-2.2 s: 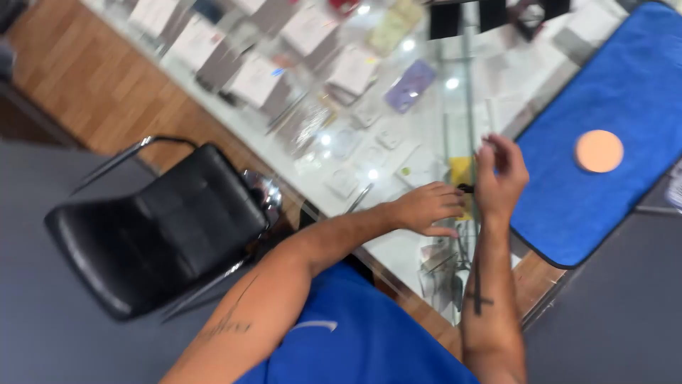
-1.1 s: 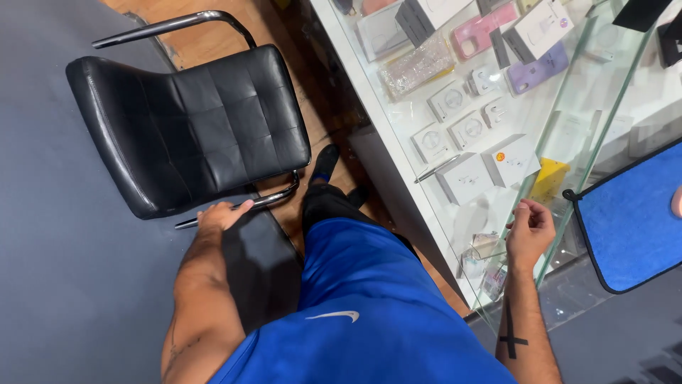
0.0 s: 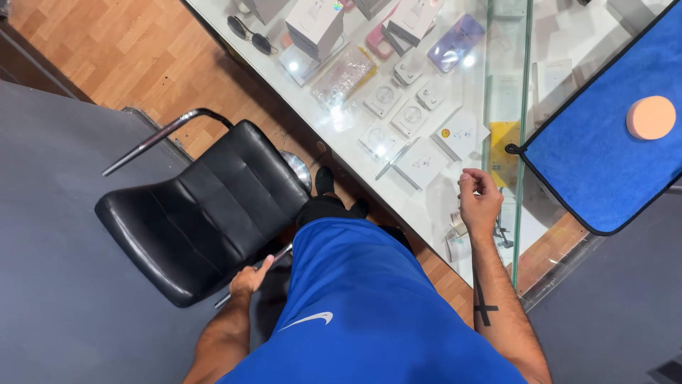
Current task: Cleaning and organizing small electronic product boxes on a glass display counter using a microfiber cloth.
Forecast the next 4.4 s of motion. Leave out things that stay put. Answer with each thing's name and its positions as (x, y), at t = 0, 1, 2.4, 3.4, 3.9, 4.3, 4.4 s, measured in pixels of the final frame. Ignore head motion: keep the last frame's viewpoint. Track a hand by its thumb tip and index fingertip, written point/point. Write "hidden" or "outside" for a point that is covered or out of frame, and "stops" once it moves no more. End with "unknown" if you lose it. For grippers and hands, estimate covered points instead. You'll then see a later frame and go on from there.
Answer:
black leather chair with chrome arms: (202, 211) (209, 215) (209, 227) (211, 145) stops
left hand: (271, 254)/(256, 271) (209, 254)/(191, 248) (198, 283)/(182, 305) (249, 103)/(245, 106) (210, 47)/(195, 56) (244, 56)/(228, 59) (254, 60)/(240, 63)
right hand: (468, 176)/(466, 172) (468, 176)/(466, 172) (461, 172)/(458, 170) (481, 174)/(482, 173) (440, 151)/(445, 149) (436, 92)/(457, 90) (425, 68)/(457, 64)

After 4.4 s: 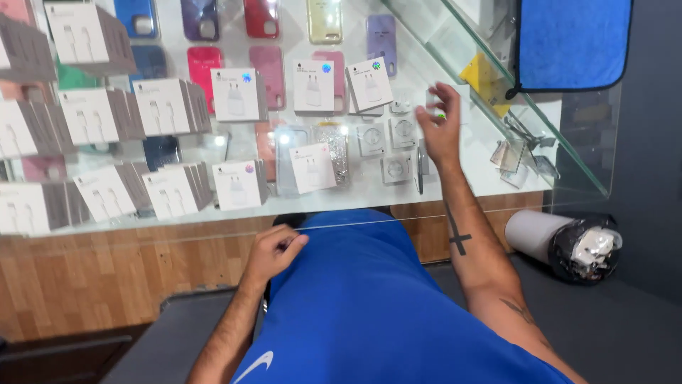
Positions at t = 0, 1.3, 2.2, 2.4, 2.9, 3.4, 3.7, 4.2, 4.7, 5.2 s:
white power adapter box: (369, 84) (375, 191) (412, 180) (461, 129) (479, 85) stops
left hand: (306, 234)/(299, 246) (374, 186)/(378, 167) (405, 174)/(405, 163) (412, 178)/(402, 161) (396, 184)/(394, 176) (397, 180)/(396, 177) (398, 175)/(395, 174) (405, 162)/(401, 162) stops
right hand: (417, 109)/(439, 85) (438, 171)/(433, 141) (416, 202)/(432, 159) (458, 151)/(483, 111) (479, 112)/(498, 69) (533, 64)/(542, 72) (572, 30)/(595, 15) (553, 6)/outside outside outside

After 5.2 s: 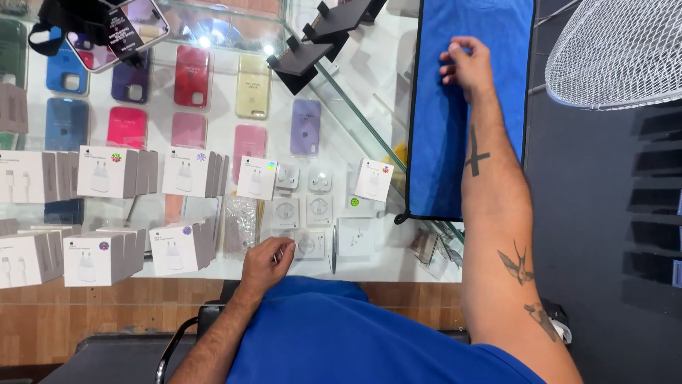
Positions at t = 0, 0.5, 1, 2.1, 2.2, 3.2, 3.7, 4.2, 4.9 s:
blue and grey microfiber cloth: (464, 107) (470, 124) (435, 197) (434, 222) (434, 223) (399, 260) (380, 273) stops
white power adapter box: (374, 179) (374, 179) (374, 179) (280, 267) (276, 267) (286, 249) (283, 246) (283, 243) (280, 239)
left hand: (293, 246)/(292, 243) (291, 247)/(291, 244) (331, 229)/(328, 215) (282, 258)/(286, 239) (270, 257)/(283, 237) (266, 225)/(299, 223) (270, 219)/(296, 223) stops
right hand: (452, 44)/(450, 41) (431, 93)/(433, 94) (428, 224)/(447, 201) (373, 198)/(386, 189) (366, 203)/(382, 200) (299, 273)/(309, 248) (461, 322)/(457, 266) unknown

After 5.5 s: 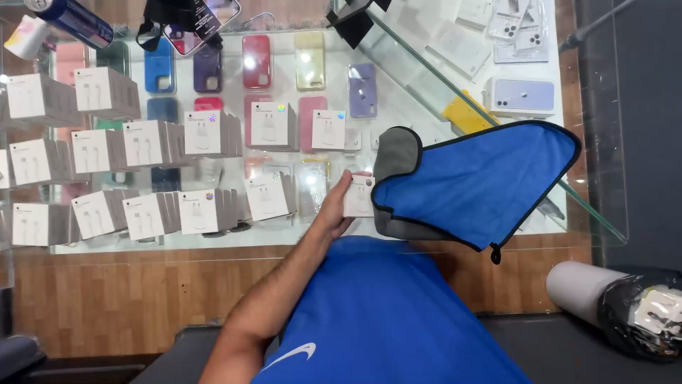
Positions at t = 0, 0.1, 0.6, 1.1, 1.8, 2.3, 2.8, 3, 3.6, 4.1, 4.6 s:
blue and grey microfiber cloth: (472, 183) (472, 183) (472, 183) (472, 183) (482, 180) (470, 183) (466, 180) (463, 182) (452, 183) (456, 183) (482, 192)
white power adapter box: (359, 196) (360, 197) (363, 199) (358, 195) (371, 188) (372, 172) (371, 195) (372, 206) (371, 180) (393, 174) (393, 146)
left hand: (348, 171)/(370, 174) (348, 172)/(371, 175) (348, 172)/(371, 176) (336, 173)/(370, 175) (344, 163)/(381, 160) (342, 147)/(384, 143) (356, 165)/(396, 170) (361, 170)/(397, 187) (358, 171)/(372, 161) (408, 191)/(387, 158) (386, 132)/(381, 128)

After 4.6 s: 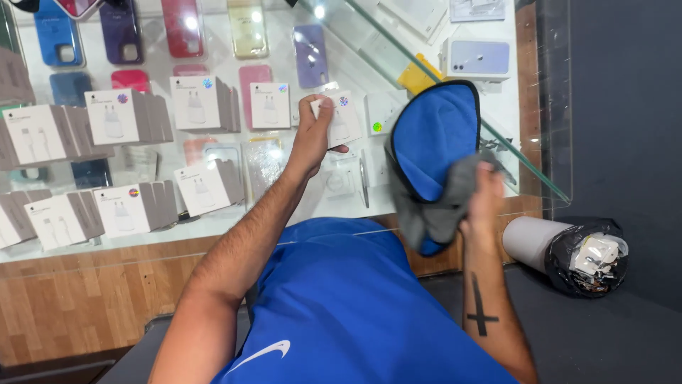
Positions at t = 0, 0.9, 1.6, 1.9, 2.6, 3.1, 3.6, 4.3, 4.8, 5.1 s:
blue and grey microfiber cloth: (437, 160) (472, 168) (441, 164) (431, 162) (412, 172) (405, 177) (394, 176) (379, 176) (382, 175) (376, 176)
white power adapter box: (339, 117) (436, 46) (430, 47) stops
white power adapter box: (270, 106) (270, 106) (273, 105) (314, 131) (322, 162) (306, 175) (279, 149) (277, 180) (291, 185) (286, 178)
left hand: (329, 101)/(326, 96) (439, 59)/(411, 34) (296, 123)/(271, 95) (326, 156)/(285, 114) (337, 189)/(299, 137) (308, 167)/(302, 141) (286, 144)/(272, 121) (246, 174)/(295, 137) (262, 173)/(324, 147) (250, 177)/(318, 172)
right hand: (487, 165)/(484, 168) (446, 179)/(439, 174) (447, 152)/(436, 144) (395, 149)/(383, 142) (357, 158)/(339, 149) (333, 160)/(325, 164) (318, 187)/(306, 180) (276, 209)/(275, 176) (291, 188)/(287, 163) (277, 208)/(269, 187)

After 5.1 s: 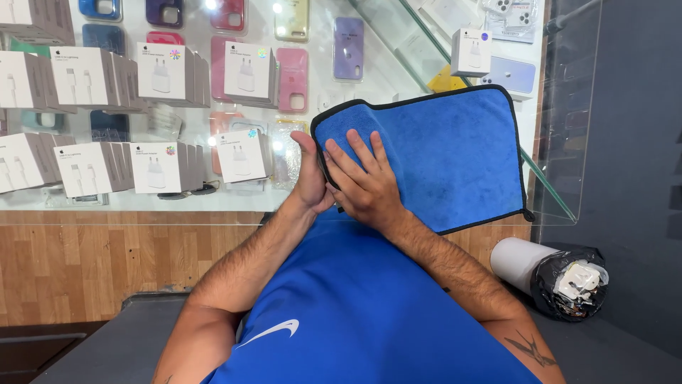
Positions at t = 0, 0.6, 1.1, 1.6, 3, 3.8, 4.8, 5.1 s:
blue and grey microfiber cloth: (426, 158) (438, 154) (445, 159) (450, 158) (433, 165) (433, 160) (435, 162) (437, 165)
white power adapter box: (337, 149) (330, 137) (390, 101) (422, 64) (439, 49) stops
white power adapter box: (241, 156) (241, 156) (241, 156) (241, 156) (239, 153) (325, 153) (323, 139) (341, 139)
left hand: (296, 146)/(361, 151) (293, 109)/(348, 115) (386, 111)/(371, 83) (414, 92)/(409, 40) (265, 158)/(199, 136) (347, 181)/(285, 120) (324, 139)/(314, 124) (310, 130)/(342, 103)
right hand: (324, 178)/(321, 155) (368, 187)/(363, 174) (362, 187)/(363, 185) (369, 187)/(367, 186) (394, 158)/(384, 161) (381, 146)/(374, 134) (428, 143)/(408, 126) (353, 173)/(348, 148)

